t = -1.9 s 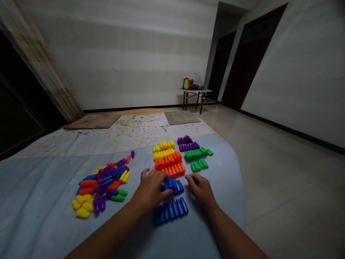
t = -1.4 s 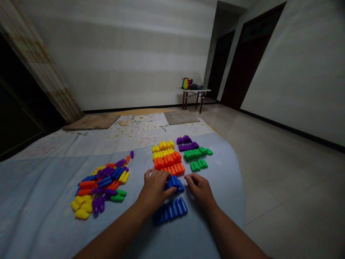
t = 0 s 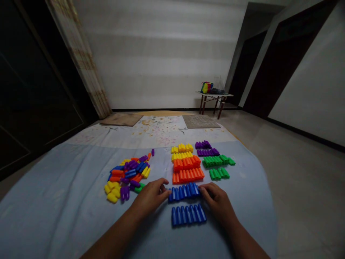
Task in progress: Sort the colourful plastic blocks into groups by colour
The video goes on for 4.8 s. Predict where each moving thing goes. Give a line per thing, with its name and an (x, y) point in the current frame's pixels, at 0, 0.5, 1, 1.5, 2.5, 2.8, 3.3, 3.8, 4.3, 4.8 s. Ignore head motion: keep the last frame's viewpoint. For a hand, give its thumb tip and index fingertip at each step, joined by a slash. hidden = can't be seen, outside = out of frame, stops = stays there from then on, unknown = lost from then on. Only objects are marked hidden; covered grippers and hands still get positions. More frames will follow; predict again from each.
blue plastic block: (141, 168) (142, 167) (154, 175) (157, 177) (175, 190) (175, 190) (182, 191) stops
blue plastic block: (130, 173) (130, 173) (130, 173) (130, 173) (130, 173) (130, 173) (132, 172) (134, 171) (136, 169) (138, 169)
green plastic block: (140, 188) (140, 188) (140, 188) (140, 188) (140, 188) (140, 188) (140, 188) (146, 194) (149, 201) (149, 201)
left hand: (170, 191)/(170, 185) (143, 167)/(141, 165) (152, 180)/(157, 173) (161, 181)/(158, 177) (179, 200)/(182, 183) (176, 195)/(177, 180) (131, 167)/(127, 162) (145, 176)/(139, 164) (136, 169)/(138, 163) (138, 171)/(138, 166)

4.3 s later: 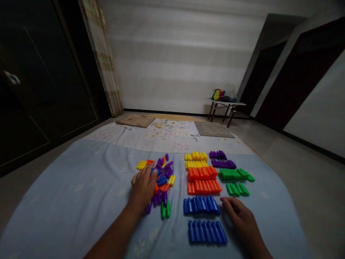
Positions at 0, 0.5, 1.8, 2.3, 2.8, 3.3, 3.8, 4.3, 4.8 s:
blue plastic block: (154, 173) (154, 173) (178, 225) (190, 228) (193, 233) stops
blue plastic block: hidden hidden (148, 183) (148, 183) (148, 183) (146, 180) (144, 179) (133, 185) (142, 173)
left hand: (154, 173)/(155, 166) (155, 175)/(154, 169) (178, 240)/(182, 215) (191, 244)/(194, 219) (189, 240)/(192, 228) (152, 177)/(152, 171) (149, 182)/(146, 175) (139, 181)/(134, 180) (148, 177)/(142, 172)
right hand: (224, 202)/(220, 201) (224, 202)/(219, 202) (227, 202)/(222, 204) (228, 201)/(223, 203) (234, 201)/(228, 201) (234, 201)/(228, 201) (234, 201)/(228, 201) (233, 202)/(227, 202) (234, 199)/(228, 201)

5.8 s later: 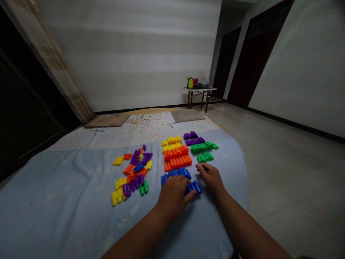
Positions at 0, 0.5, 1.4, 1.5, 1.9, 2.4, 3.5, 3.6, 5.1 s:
blue plastic block: (166, 200) (166, 200) (166, 200) (166, 200) (166, 200) hidden (165, 198) (167, 197) (160, 189)
blue plastic block: (139, 168) (139, 167) (153, 175) (153, 175) (162, 178) hidden (181, 192) (181, 192) hidden
left hand: (195, 192)/(191, 186) (144, 168)/(143, 163) (153, 175)/(155, 168) (156, 177)/(156, 171) (162, 185)/(162, 171) (185, 201)/(189, 185) (165, 205)/(166, 194) (166, 206)/(166, 194) (160, 198)/(159, 187)
right hand: (198, 165)/(195, 168) (197, 166)/(195, 169) (197, 166)/(195, 169) (197, 166)/(195, 169) (197, 165)/(195, 168) (198, 165)/(195, 169) (198, 166)/(195, 169) (198, 166)/(195, 168) (193, 157)/(192, 158)

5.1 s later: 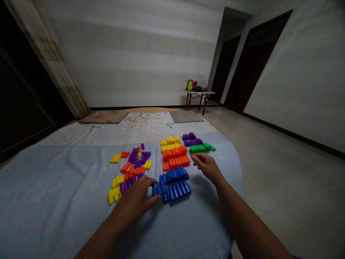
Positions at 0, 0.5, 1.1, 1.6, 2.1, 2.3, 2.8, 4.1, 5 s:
blue plastic block: (158, 189) (174, 186) (173, 192) (173, 192) (173, 192) (173, 192) hidden hidden hidden
green plastic block: (142, 185) (142, 185) (142, 185) (141, 176) (147, 166) (152, 165) (161, 167) (199, 171) (211, 144)
purple plastic block: (140, 178) (140, 178) (133, 177) (140, 169) (137, 164) (142, 165) (149, 169) (151, 172) hidden
left hand: (159, 196)/(158, 186) (182, 196)/(180, 183) (143, 172)/(141, 173) (142, 171)/(142, 168) (141, 166)/(138, 164) (144, 167)/(141, 161) (150, 172)/(148, 165) (151, 175)/(147, 169) unknown
right hand: (193, 158)/(191, 159) (203, 155)/(200, 159) (199, 157)/(197, 161) (197, 158)/(196, 164) (196, 158)/(195, 164) (189, 159)/(187, 158) (157, 175)/(156, 162) (198, 177)/(197, 169) (212, 147)/(210, 141)

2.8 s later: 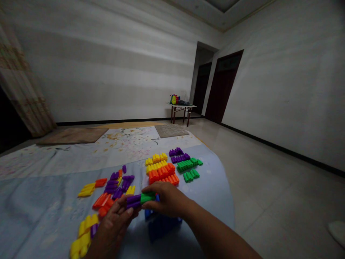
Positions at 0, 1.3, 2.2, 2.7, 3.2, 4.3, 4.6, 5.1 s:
green plastic block: (148, 197) (190, 193) (198, 160) (199, 161) (196, 160) stops
purple plastic block: (133, 201) (136, 203) hidden hidden (135, 203) (133, 196) (170, 152) (177, 150)
right hand: (143, 208)/(142, 191) (190, 199)/(188, 189) (200, 162)/(198, 155) (202, 159)/(198, 154) (199, 160)/(194, 157) (137, 190)/(138, 188) (174, 151)/(172, 151) (182, 153)/(181, 155)

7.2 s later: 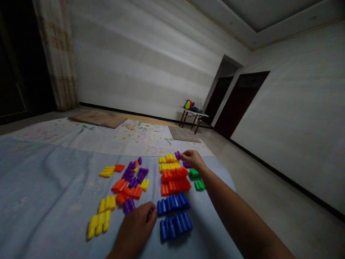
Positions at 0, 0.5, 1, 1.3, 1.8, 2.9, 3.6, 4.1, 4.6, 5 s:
purple plastic block: (178, 155) (190, 162) (190, 164) stops
purple plastic block: (129, 206) (129, 206) (129, 206) (129, 206) (124, 203) (139, 182) (181, 153) (197, 162) (197, 164) (197, 166)
left hand: (156, 210)/(156, 216) (155, 208)/(156, 215) (156, 212)/(157, 217) (155, 214)/(156, 219) (154, 216)/(156, 205) (154, 215)/(155, 218) (155, 206)/(156, 212) (155, 206)/(156, 213) (155, 207)/(156, 214) (151, 210)/(151, 218)
right hand: (180, 155)/(181, 158) (190, 161)/(192, 162) (178, 159)/(178, 161) (140, 192)/(140, 193) (123, 211)/(133, 200) (141, 185)/(143, 178) (180, 156)/(181, 155) (196, 162)/(198, 163) (187, 157)/(186, 159) (146, 181)/(144, 178)

